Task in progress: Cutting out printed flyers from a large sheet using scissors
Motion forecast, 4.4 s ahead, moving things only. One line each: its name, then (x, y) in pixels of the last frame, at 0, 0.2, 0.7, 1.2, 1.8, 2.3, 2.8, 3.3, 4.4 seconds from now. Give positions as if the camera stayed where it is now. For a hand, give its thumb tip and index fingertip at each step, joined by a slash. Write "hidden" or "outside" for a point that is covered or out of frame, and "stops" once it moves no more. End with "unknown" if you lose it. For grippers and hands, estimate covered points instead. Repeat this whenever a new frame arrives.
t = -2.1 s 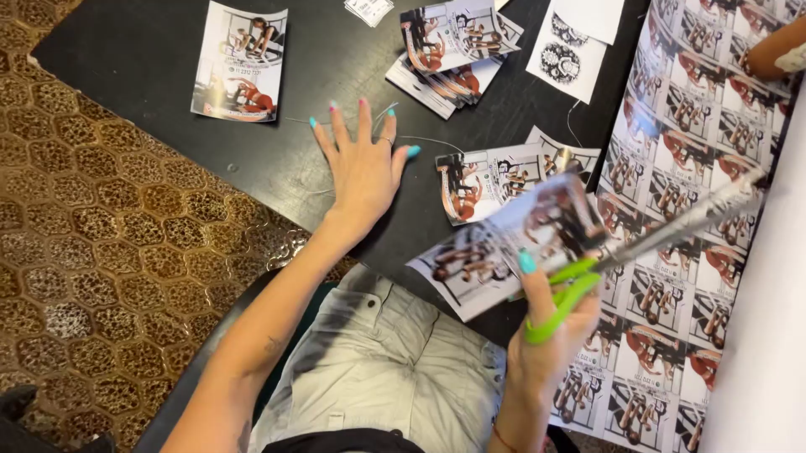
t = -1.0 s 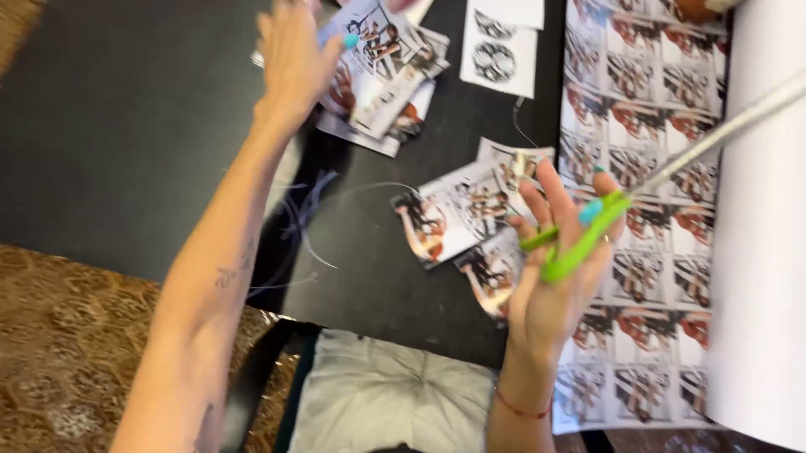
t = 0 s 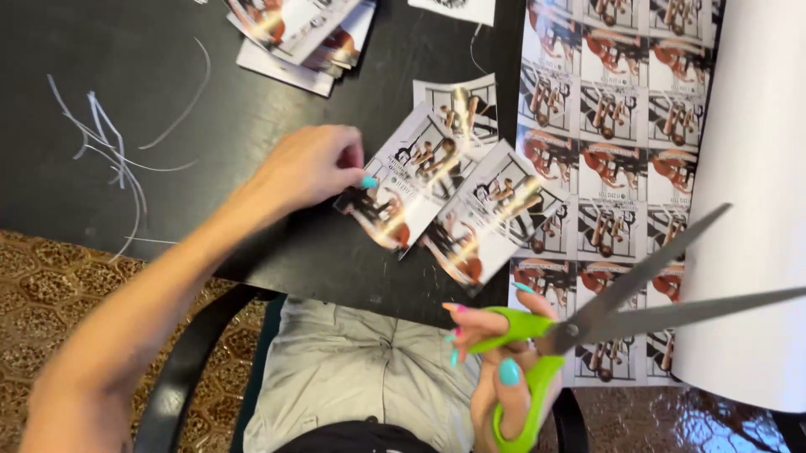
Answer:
green-handled scissors: (560, 335) (474, 247) (445, 232) (341, 143) (268, 269) (270, 266) (274, 262) (277, 261) (287, 265)
glossy pilates flyer: (407, 180) (395, 175) (320, 162) (235, 125) (56, 129) (99, 133) stops
left hand: (357, 175)/(353, 174) (287, 174)/(272, 189) (300, 192)/(297, 178) (299, 310)/(269, 192) (163, 196)/(172, 176) (165, 216)/(192, 205) (165, 216)/(188, 208) (153, 215)/(183, 204) (147, 227)/(171, 217)
right hand: (506, 359)/(519, 302) (423, 262)/(454, 230) (388, 236)/(446, 207) (287, 166)/(325, 140) (227, 323)/(248, 271) (233, 312)/(247, 263) (242, 302)/(251, 266) (246, 302)/(253, 266) (254, 295)/(262, 275)

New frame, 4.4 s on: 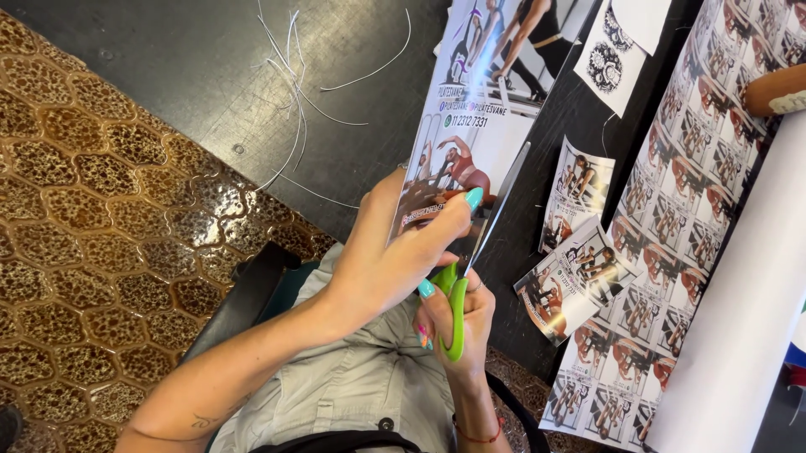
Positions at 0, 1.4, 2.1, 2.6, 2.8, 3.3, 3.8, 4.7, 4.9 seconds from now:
green-handled scissors: (466, 267) (502, 247) (493, 255) (472, 271) (462, 270) (480, 239) (468, 264) (492, 289) (490, 293)
glossy pilates flyer: (485, 113) (523, 135) (521, 130) (503, 122) (427, 133) (331, 119) (411, 122) (529, 199) (531, 199)
left hand: (463, 208)/(469, 203) (454, 204)/(480, 190) (447, 208)/(469, 198) (453, 213)/(469, 188) (422, 224)/(426, 215) (323, 238)/(327, 236) (389, 216)/(375, 216) (459, 253)/(458, 265) (458, 254)/(459, 270)
right hand: (423, 283)/(427, 265) (447, 263)/(452, 237) (447, 256)/(442, 256) (437, 262)/(445, 273) (432, 273)/(443, 254) (460, 266)/(465, 221) (438, 277)/(456, 230) (472, 275)/(494, 255) (472, 280)/(497, 259)

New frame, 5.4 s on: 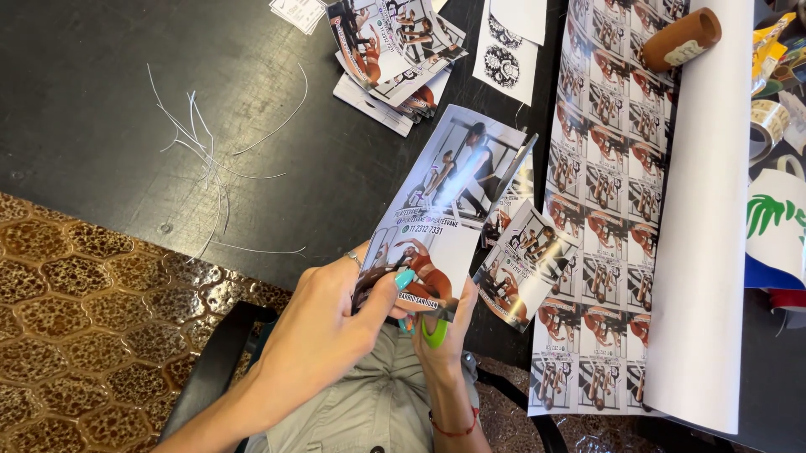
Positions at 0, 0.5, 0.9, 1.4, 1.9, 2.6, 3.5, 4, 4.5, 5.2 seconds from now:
green-handled scissors: (446, 308) (436, 325) (429, 327) (428, 256) (482, 243) (470, 220) (513, 243) (417, 289) stops
glossy pilates flyer: (438, 216) (439, 217) (430, 214) (243, 167) (368, 259) (447, 276) (359, 149) (358, 147) stops
left hand: (389, 280)/(395, 288) (389, 281)/(401, 285) (385, 280)/(402, 270) (172, 224)/(173, 189) (338, 200)/(312, 169) (359, 214)/(342, 166) (424, 214)/(405, 202) (399, 215)/(396, 212) (396, 211)/(394, 213) (394, 214)/(391, 220)
right hand: (427, 298)/(452, 267) (420, 291)/(438, 270) (411, 287)/(429, 271) (392, 289)/(401, 225) (424, 255)/(451, 236) (454, 263)/(475, 219) (473, 257)/(486, 216) (386, 339)/(382, 284) (381, 327)/(379, 287) (379, 318)/(379, 288)

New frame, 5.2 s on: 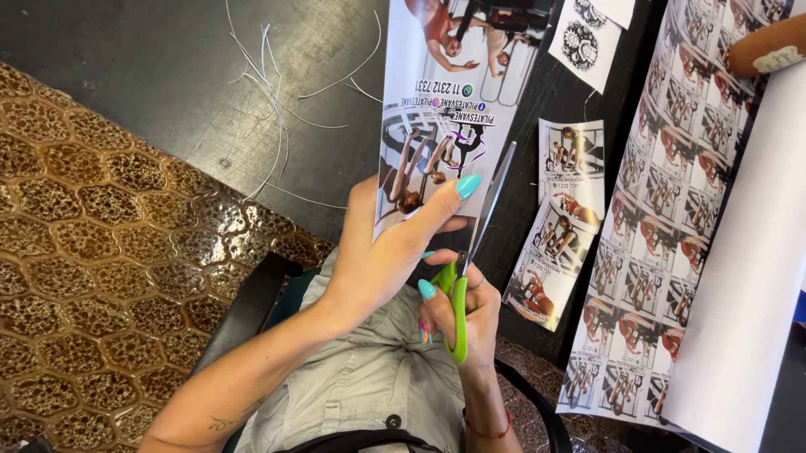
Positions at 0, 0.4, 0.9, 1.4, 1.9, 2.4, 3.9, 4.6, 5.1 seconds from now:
green-handled scissors: (462, 267) (461, 269) (460, 268) (487, 250) (482, 251) (480, 247) (482, 276) (476, 277) (476, 279)
glossy pilates flyer: (453, 101) (453, 101) (458, 97) (499, 120) (496, 121) (493, 118) (473, 170) stops
left hand: (475, 182)/(465, 189) (466, 183)/(461, 190) (465, 189)/(464, 192) (478, 213)/(447, 247) (476, 214)/(444, 247) (480, 211)/(433, 244) (449, 202)/(448, 187) (448, 200)/(452, 168) (445, 201)/(449, 174)
right hand: (423, 289)/(425, 260) (422, 286)/(424, 265) (423, 281)/(427, 261) (440, 263)/(456, 269) (438, 262)/(451, 271) (440, 260)/(451, 270) (441, 281)/(446, 281) (438, 275)/(441, 266) (433, 280)/(431, 266)

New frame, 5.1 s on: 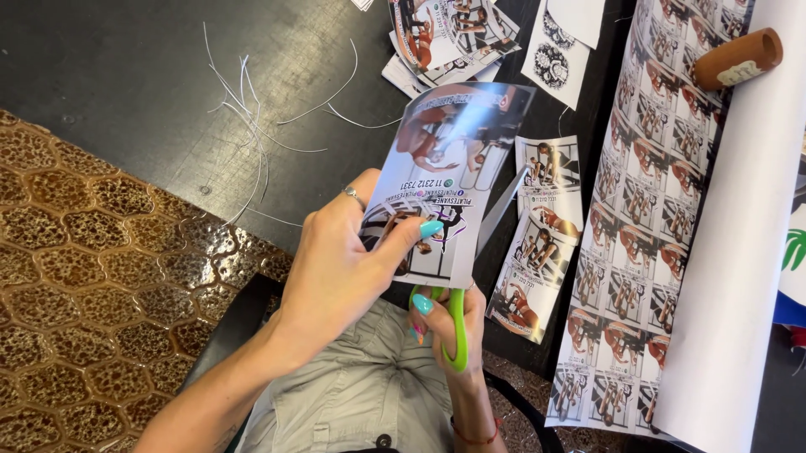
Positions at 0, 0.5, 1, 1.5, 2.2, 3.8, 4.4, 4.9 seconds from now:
green-handled scissors: (457, 293) (455, 298) (452, 306) (447, 312) (461, 330) (427, 314) (356, 290) (445, 332)
glossy pilates flyer: (443, 186) (443, 193) (435, 193) (433, 195) (454, 214) (382, 176) outside (496, 43)
left hand: (419, 219)/(423, 192) (415, 222)/(419, 203) (414, 225)/(418, 207) (413, 227)/(421, 197) (427, 243)/(432, 213) (373, 217)/(376, 182) outside outside
right hand: (415, 296)/(414, 281) (425, 304)/(417, 270) (418, 300)/(412, 282) (413, 295)/(414, 308) (443, 285)/(440, 266) (390, 303)/(384, 303) (378, 349)/(329, 285) (449, 387)/(430, 322)

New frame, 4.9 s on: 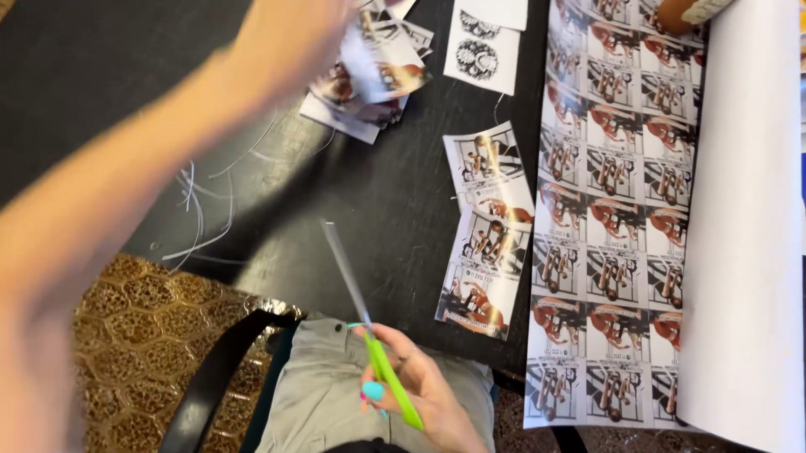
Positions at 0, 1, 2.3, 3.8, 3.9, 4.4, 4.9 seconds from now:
green-handled scissors: (370, 335) (577, 339) (342, 288) (349, 284) (347, 284) (347, 285) (367, 291)
glossy pilates flyer: (371, 57) (378, 91) (378, 91) (378, 91) (378, 91) (378, 91) hidden
glossy pilates flyer: (482, 273) (450, 249) (203, 179) (220, 168) (218, 167) (215, 168) (189, 173)
left hand: (322, 24)/(321, 28) (416, 242)/(400, 258) (254, 239)/(254, 258) (248, 245)/(274, 234) (247, 246)/(274, 232) (243, 248)/(272, 231) (232, 242)/(120, 149)
right hand: (367, 388)/(362, 327) (529, 368)/(555, 320) (310, 326)/(318, 288) (318, 312)/(324, 295) (317, 313)/(323, 294) (318, 310)/(322, 296) (335, 310)/(343, 300)

